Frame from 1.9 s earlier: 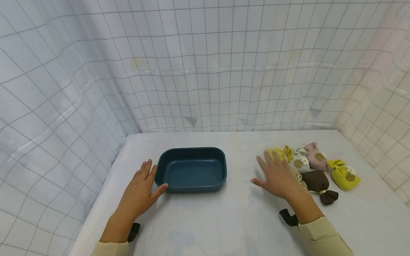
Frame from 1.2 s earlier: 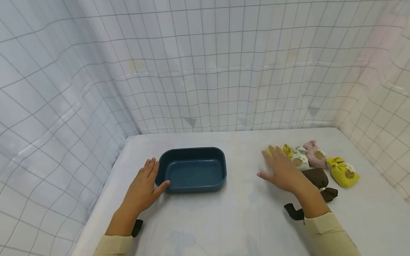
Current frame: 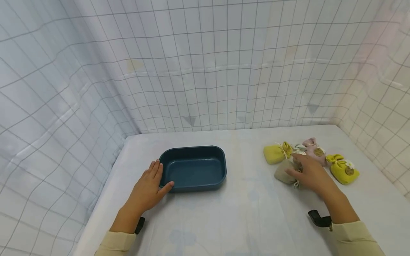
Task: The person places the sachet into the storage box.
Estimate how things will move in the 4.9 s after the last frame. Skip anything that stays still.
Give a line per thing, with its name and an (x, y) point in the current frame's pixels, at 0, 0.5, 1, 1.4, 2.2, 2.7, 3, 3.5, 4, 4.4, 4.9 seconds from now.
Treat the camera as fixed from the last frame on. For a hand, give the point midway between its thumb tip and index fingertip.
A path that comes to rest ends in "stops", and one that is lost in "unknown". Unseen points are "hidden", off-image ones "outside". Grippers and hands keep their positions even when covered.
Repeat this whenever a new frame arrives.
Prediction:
gray-beige drawstring sachet: (285, 172) (285, 172) (284, 172) (283, 172) (279, 170) (272, 162) (264, 159) (243, 155) (219, 154) (205, 154) (187, 160)
right hand: (281, 162) (281, 167) (281, 168) (279, 167) (274, 163) (265, 157) (257, 155) (234, 151) (209, 150) (194, 150) (175, 158)

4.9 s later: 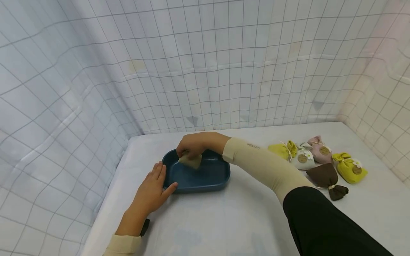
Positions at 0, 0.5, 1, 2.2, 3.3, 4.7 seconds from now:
gray-beige drawstring sachet: (190, 161) (184, 165) stops
plain yellow drawstring sachet: (280, 151) (280, 151) (280, 151) (280, 151) (280, 153) (267, 144)
right hand: (177, 159) (170, 163) (170, 157) (250, 134) (269, 146) (257, 138)

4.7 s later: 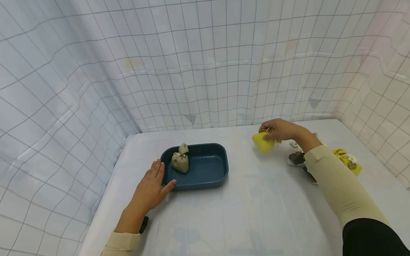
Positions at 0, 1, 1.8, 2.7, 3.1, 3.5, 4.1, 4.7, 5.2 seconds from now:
plain yellow drawstring sachet: (264, 142) (229, 136) (204, 153) (199, 162) stops
right hand: (255, 136) (219, 133) (191, 151) (186, 160) (186, 161) (187, 155) (211, 141) (253, 136) (281, 141)

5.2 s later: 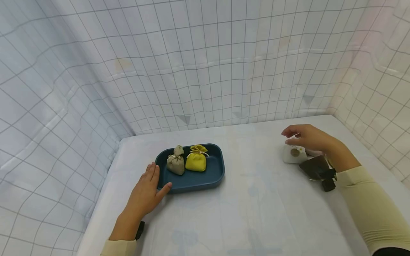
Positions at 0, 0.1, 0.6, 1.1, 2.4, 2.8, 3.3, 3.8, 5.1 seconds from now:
dark brown drawstring sachet: (315, 168) (315, 168) (315, 168) (315, 168) (314, 167) (313, 166) (308, 161) (300, 158) (269, 152)
right hand: (276, 139) (281, 141) (303, 150) (315, 160) (310, 163) (310, 162) (305, 157) (298, 154) (265, 147)

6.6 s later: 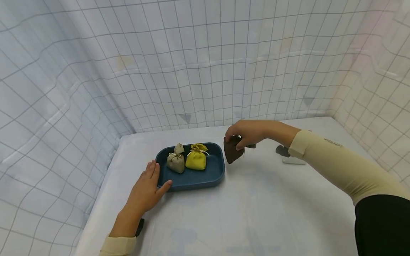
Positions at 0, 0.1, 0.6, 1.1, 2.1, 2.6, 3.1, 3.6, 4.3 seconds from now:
dark brown drawstring sachet: (233, 149) (231, 149) (220, 154) (214, 161) stops
right hand: (225, 146) (223, 146) (211, 149) (204, 157) (209, 151) (244, 134) (282, 131) (306, 135) (333, 151)

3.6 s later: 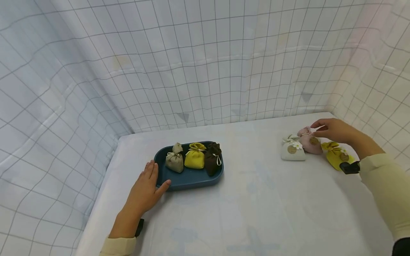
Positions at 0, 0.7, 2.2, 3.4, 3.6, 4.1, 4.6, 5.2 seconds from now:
yellow sachet with white flower and round tag: (337, 156) (337, 156) (334, 155) (314, 141) (310, 138) (296, 136) (281, 135) (260, 136)
right hand: (304, 131) (331, 146) (322, 147) (300, 132) (295, 131) (282, 129) (267, 128) (249, 131)

